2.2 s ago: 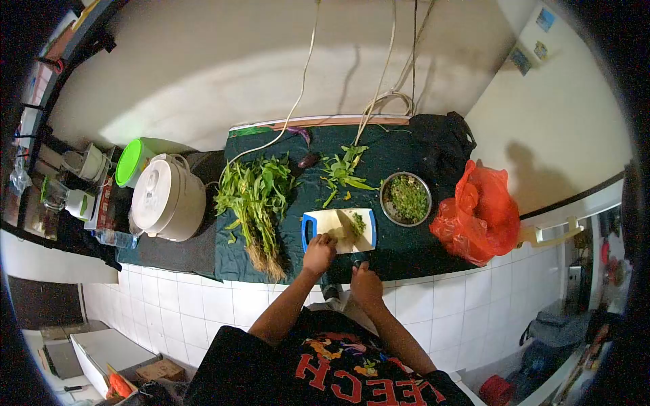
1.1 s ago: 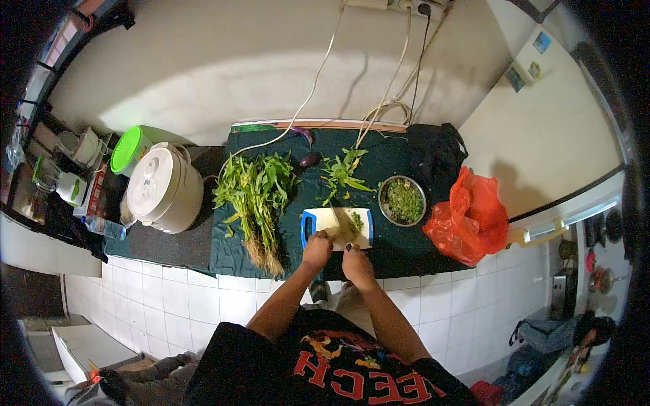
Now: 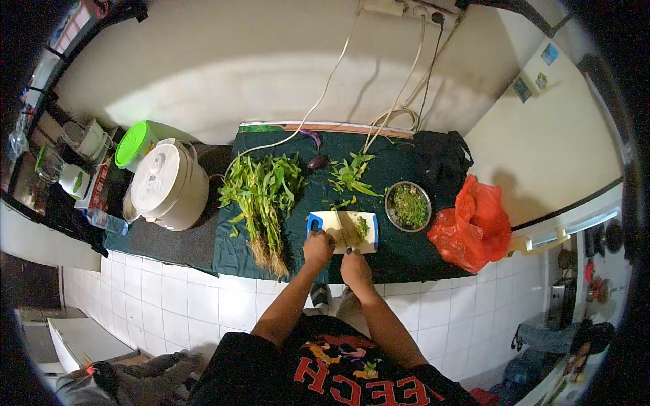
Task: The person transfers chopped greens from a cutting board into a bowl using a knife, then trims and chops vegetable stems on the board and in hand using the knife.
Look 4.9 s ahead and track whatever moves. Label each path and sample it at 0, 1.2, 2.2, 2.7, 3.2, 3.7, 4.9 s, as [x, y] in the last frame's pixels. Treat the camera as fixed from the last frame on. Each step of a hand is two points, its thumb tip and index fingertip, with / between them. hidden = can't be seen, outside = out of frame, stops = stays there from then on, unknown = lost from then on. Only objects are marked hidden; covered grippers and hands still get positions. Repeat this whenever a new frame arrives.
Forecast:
large kitchen knife with black handle: [344, 233] [340, 236] [335, 231] [334, 231] [365, 233] [384, 257] [383, 188]
short green stem piece: [334, 234] [333, 234] [330, 237] [331, 237] [353, 229] hidden [360, 217]
left hand: [332, 244]/[330, 243] [332, 246]/[331, 245] [331, 248]/[330, 245] [331, 248]/[328, 247] [354, 242]/[352, 238] [343, 204]/[345, 202] [354, 216]/[360, 212]
right hand: [345, 255]/[352, 258] [340, 260]/[347, 263] [339, 259]/[346, 260] [339, 263]/[346, 262] [365, 260]/[374, 263] [383, 275]/[390, 273] [411, 245]/[380, 274]

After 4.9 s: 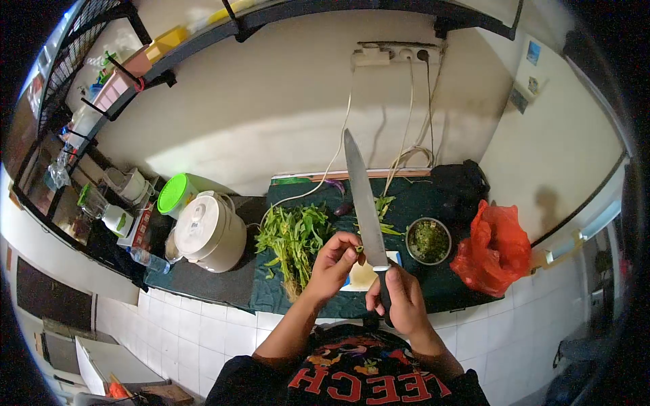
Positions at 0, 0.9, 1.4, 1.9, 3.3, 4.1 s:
large kitchen knife with black handle: [370, 225] [382, 238] [374, 236] [377, 237] [362, 237] [361, 255]
short green stem piece: [359, 251] [378, 273] [362, 261] [373, 259] [366, 267] [368, 278]
left hand: [352, 250]/[359, 246] [373, 270]/[373, 261] [366, 267]/[364, 254] [377, 261]/[372, 234] [351, 250]/[353, 232] [356, 260]/[351, 254]
right hand: [394, 268]/[375, 295] [405, 293]/[386, 273] [392, 292]/[379, 269] [394, 294]/[388, 262] [377, 292]/[370, 263] [374, 308]/[371, 275]

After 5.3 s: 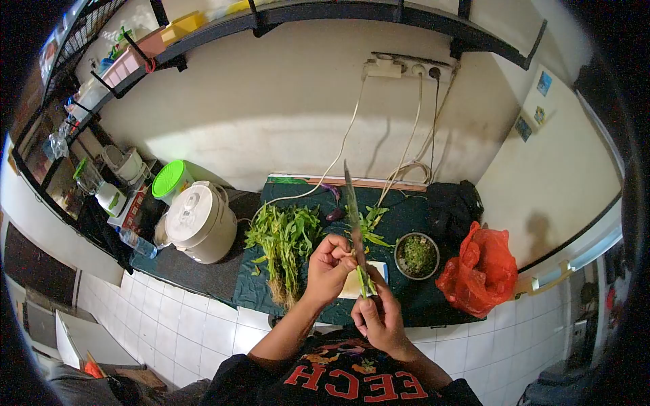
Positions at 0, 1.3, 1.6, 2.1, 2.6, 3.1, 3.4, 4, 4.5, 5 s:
large kitchen knife with black handle: [359, 249] [337, 258] [340, 255] [373, 240] [365, 249] [389, 267] [392, 277] [380, 241] [386, 251] [381, 244]
short green stem piece: [365, 281] [354, 278] [353, 278] [342, 256] [345, 245] [355, 248] hidden hidden hidden hidden
short green stem piece: hidden hidden hidden hidden hidden hidden [356, 246] [362, 251] [376, 258] [372, 252]
left hand: [354, 260]/[346, 251] [346, 298]/[351, 287] [345, 293]/[347, 283] [340, 266]/[341, 261] [349, 247]/[350, 252] [351, 246]/[344, 249] [350, 242]/[357, 245] [358, 253]/[367, 252] [366, 243]/[375, 245] [362, 239]/[372, 239]
right hand: [364, 300]/[365, 267] [351, 306]/[367, 267] [353, 299]/[366, 265] [374, 271]/[381, 255] [367, 259]/[363, 251] [391, 284]/[382, 291] [398, 293]/[387, 304] [398, 265]/[378, 256] [399, 285]/[386, 268] [393, 281]/[380, 262]

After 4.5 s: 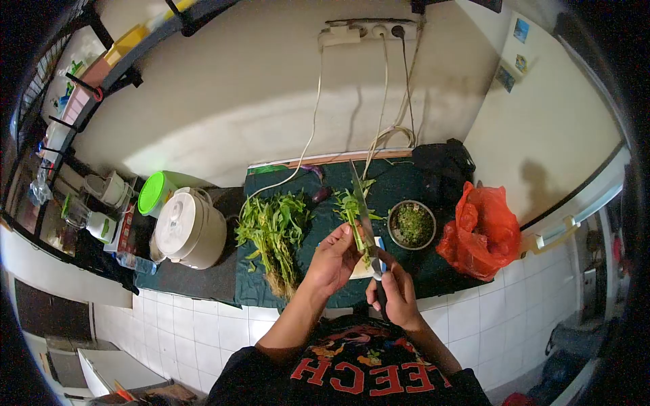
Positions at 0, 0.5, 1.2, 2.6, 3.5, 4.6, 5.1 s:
large kitchen knife with black handle: [369, 233] [362, 228] [364, 233] [366, 255] [361, 249] [364, 251] [371, 251]
short green stem piece: [361, 242] [355, 236] [359, 241] [354, 263] [355, 259] [358, 264] [361, 266]
left hand: [346, 227]/[358, 228] [341, 224]/[353, 222] [346, 235]/[358, 232] [350, 259]/[351, 235] [354, 253]/[353, 223] [352, 264]/[354, 231] [352, 263]/[357, 236]
right hand: [388, 270]/[373, 252] [379, 268]/[365, 246] [380, 278]/[368, 253] [380, 304]/[369, 272] [373, 299]/[364, 260] [372, 304]/[368, 266] [378, 308]/[371, 269]

